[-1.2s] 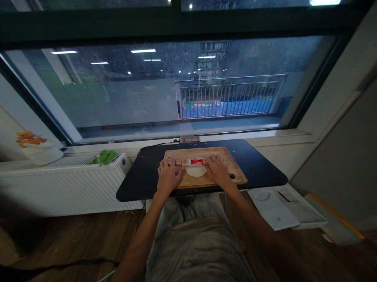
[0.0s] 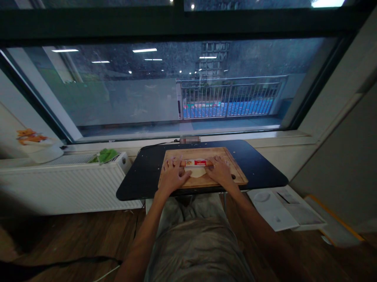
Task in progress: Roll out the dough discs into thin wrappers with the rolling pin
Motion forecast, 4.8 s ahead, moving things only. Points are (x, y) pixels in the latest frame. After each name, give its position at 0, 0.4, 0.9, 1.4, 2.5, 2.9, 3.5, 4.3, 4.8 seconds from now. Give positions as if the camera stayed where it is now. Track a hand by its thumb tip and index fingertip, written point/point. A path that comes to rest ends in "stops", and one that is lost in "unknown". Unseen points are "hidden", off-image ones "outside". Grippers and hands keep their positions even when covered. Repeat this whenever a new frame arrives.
left hand: (188, 170)/(180, 156) (183, 166)/(181, 164) (182, 158)/(182, 155) (182, 164)/(182, 164) (184, 156)/(184, 155) (184, 164)/(183, 165) (184, 152)/(183, 147) (188, 169)/(188, 166) (188, 161)/(186, 159)
right hand: (207, 166)/(206, 161) (204, 165)/(206, 162) (206, 156)/(204, 156) (209, 161)/(208, 163) (207, 156)/(205, 154) (208, 159)/(209, 160) (203, 150)/(202, 146) (210, 166)/(210, 162) (207, 159)/(206, 158)

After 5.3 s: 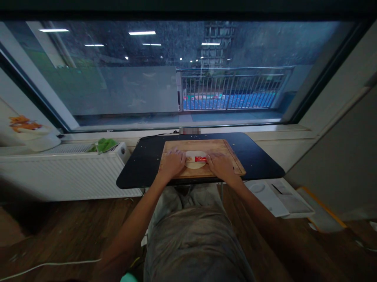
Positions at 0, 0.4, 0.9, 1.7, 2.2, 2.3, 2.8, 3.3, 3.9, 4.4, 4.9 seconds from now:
left hand: (184, 156)/(183, 158) (183, 154)/(185, 152) (183, 157)/(184, 152) (185, 148)/(186, 140) (183, 152)/(182, 144) (183, 150)/(182, 142) (184, 148)/(183, 141) (184, 150)/(183, 147) (185, 150)/(183, 148) stops
right hand: (207, 155)/(207, 155) (208, 155)/(205, 152) (209, 157)/(206, 155) (207, 149)/(203, 145) (207, 153)/(206, 148) stops

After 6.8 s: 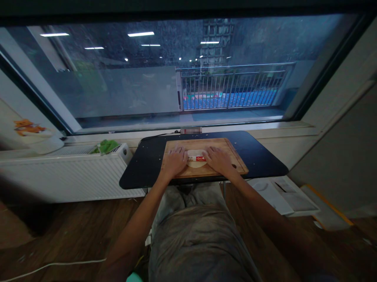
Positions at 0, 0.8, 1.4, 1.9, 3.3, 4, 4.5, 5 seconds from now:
right hand: (204, 153)/(206, 149) (207, 160)/(207, 153) (208, 162)/(206, 154) (211, 150)/(209, 151) (209, 148)/(208, 147) (208, 145)/(208, 145) (206, 139)/(207, 137) (204, 138)/(205, 138)

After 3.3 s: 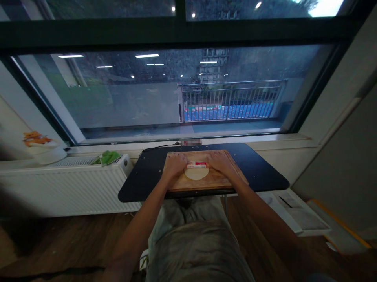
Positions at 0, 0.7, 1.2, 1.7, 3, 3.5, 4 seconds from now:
left hand: (184, 159)/(184, 158) (185, 159)/(184, 157) (185, 160)/(184, 160) (186, 163)/(185, 164) (192, 159)/(189, 165) stops
right hand: (208, 160)/(207, 159) (207, 157)/(207, 157) (206, 151)/(207, 149) (204, 150)/(204, 150) unknown

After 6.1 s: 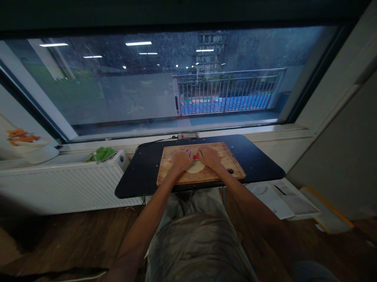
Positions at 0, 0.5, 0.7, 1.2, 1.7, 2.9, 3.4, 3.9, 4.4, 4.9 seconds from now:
left hand: (190, 153)/(190, 156) (192, 153)/(191, 157) (192, 153)/(191, 157) (183, 159)/(182, 160) (183, 145)/(180, 136) (184, 146)/(182, 136) (188, 157)/(187, 149) (187, 159)/(186, 152) (186, 146)/(186, 141) (181, 152)/(184, 156)
right hand: (199, 150)/(199, 152) (199, 150)/(199, 153) (199, 151)/(199, 152) (202, 157)/(203, 154) (200, 145)/(199, 139) (199, 146)/(198, 137) (201, 156)/(199, 151) (202, 157)/(199, 151) (200, 148)/(197, 142) (205, 158)/(200, 152)

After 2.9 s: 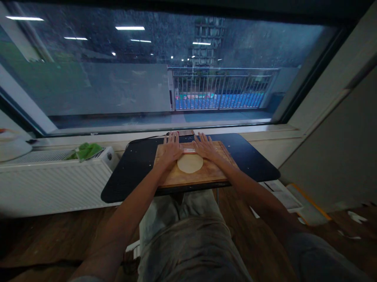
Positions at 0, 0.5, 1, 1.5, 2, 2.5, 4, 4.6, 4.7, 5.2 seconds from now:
wooden rolling pin with red label: (188, 150) (191, 157) (190, 159) (189, 150) (190, 157) (194, 142) (197, 139) stops
pale dough disc: (190, 163) (190, 163) (190, 163) (190, 163) (190, 163) (190, 163) (185, 161) (187, 159) (186, 158) (184, 159)
left hand: (180, 145)/(178, 134) (184, 156)/(183, 148) (183, 158)/(182, 151) (182, 144)/(182, 140) (177, 151)/(180, 156) (172, 149)/(171, 146) (181, 158)/(182, 160) (189, 166)/(184, 165) (190, 165)/(186, 164) (189, 168)/(188, 169)
right hand: (195, 144)/(195, 135) (198, 155)/(195, 150) (199, 157)/(195, 150) (197, 147)/(193, 140) (202, 157)/(196, 151) (208, 150)/(205, 143) stops

